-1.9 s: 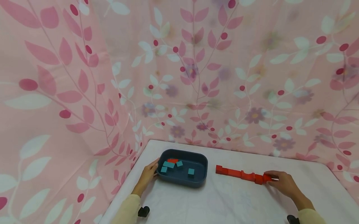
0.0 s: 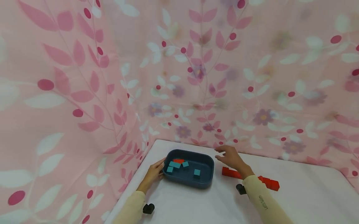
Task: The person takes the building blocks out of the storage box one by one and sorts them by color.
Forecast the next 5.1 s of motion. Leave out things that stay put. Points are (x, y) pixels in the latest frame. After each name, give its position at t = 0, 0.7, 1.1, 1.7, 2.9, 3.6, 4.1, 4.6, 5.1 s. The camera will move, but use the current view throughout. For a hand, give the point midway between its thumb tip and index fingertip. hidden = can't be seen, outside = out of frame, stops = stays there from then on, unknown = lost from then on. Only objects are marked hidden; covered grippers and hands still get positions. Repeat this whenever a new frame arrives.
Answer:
flat orange-red rectangular block: (178, 161) (178, 161) (176, 161) (179, 162) (204, 156) (240, 160) (263, 166) (282, 177) (284, 185)
right hand: (214, 154) (179, 160) (177, 165) (181, 167) (205, 157) (243, 163) (267, 169) (287, 181) (290, 188)

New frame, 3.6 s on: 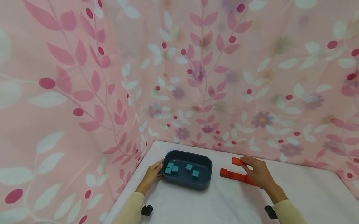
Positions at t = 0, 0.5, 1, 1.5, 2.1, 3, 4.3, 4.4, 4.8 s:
flat orange-red rectangular block: (238, 162) (262, 168) (280, 179) (282, 187) (284, 190) stops
right hand: (241, 164) (265, 171) (285, 183) (287, 190) (289, 193) (282, 190) (196, 170) (194, 171) (191, 174)

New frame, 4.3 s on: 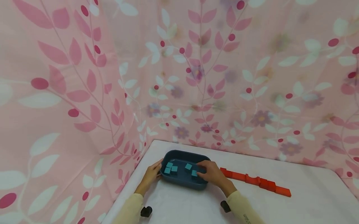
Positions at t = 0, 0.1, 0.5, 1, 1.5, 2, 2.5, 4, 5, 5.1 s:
teal cube block: (195, 174) (195, 174) (194, 173) (194, 174) (197, 170) (210, 168) (224, 179) (222, 196) stops
right hand: (195, 170) (193, 171) (190, 174) (191, 174) (193, 171) (207, 170) (220, 181) (218, 196) (208, 179) (204, 175)

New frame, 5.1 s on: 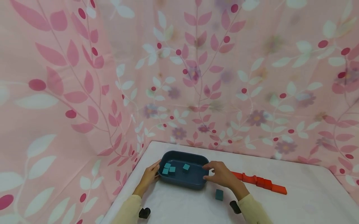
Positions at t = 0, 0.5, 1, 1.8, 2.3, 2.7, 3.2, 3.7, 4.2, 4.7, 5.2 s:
teal cube block: (186, 167) (186, 167) (186, 168) (186, 166) (193, 160) (209, 166) (226, 181) (230, 194) (229, 198) (227, 197) (226, 196)
right hand: (201, 174) (187, 167) (183, 169) (183, 167) (190, 161) (206, 167) (222, 182) (226, 196) (225, 200) (223, 199) (222, 198)

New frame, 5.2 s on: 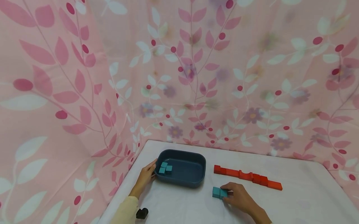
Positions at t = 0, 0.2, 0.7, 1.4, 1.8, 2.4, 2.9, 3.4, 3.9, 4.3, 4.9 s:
teal cube block: (169, 169) (169, 169) (169, 169) (169, 169) (169, 169) (169, 168) (169, 168) (170, 167) (176, 162) (185, 160) (204, 166)
right hand: (219, 195) (219, 195) (214, 189) (182, 169) (170, 168) (167, 169) (167, 170) (167, 167) (173, 163) (182, 161) (202, 168)

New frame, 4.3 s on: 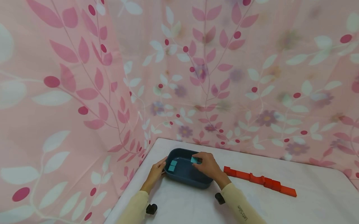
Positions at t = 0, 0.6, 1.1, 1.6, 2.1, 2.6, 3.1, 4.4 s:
teal cube block: (195, 160) (214, 167) (233, 178) (243, 190) (242, 198) (241, 201) stops
right hand: (191, 161) (211, 169) (230, 180) (239, 192) (239, 199) (238, 202) (237, 200) (186, 165)

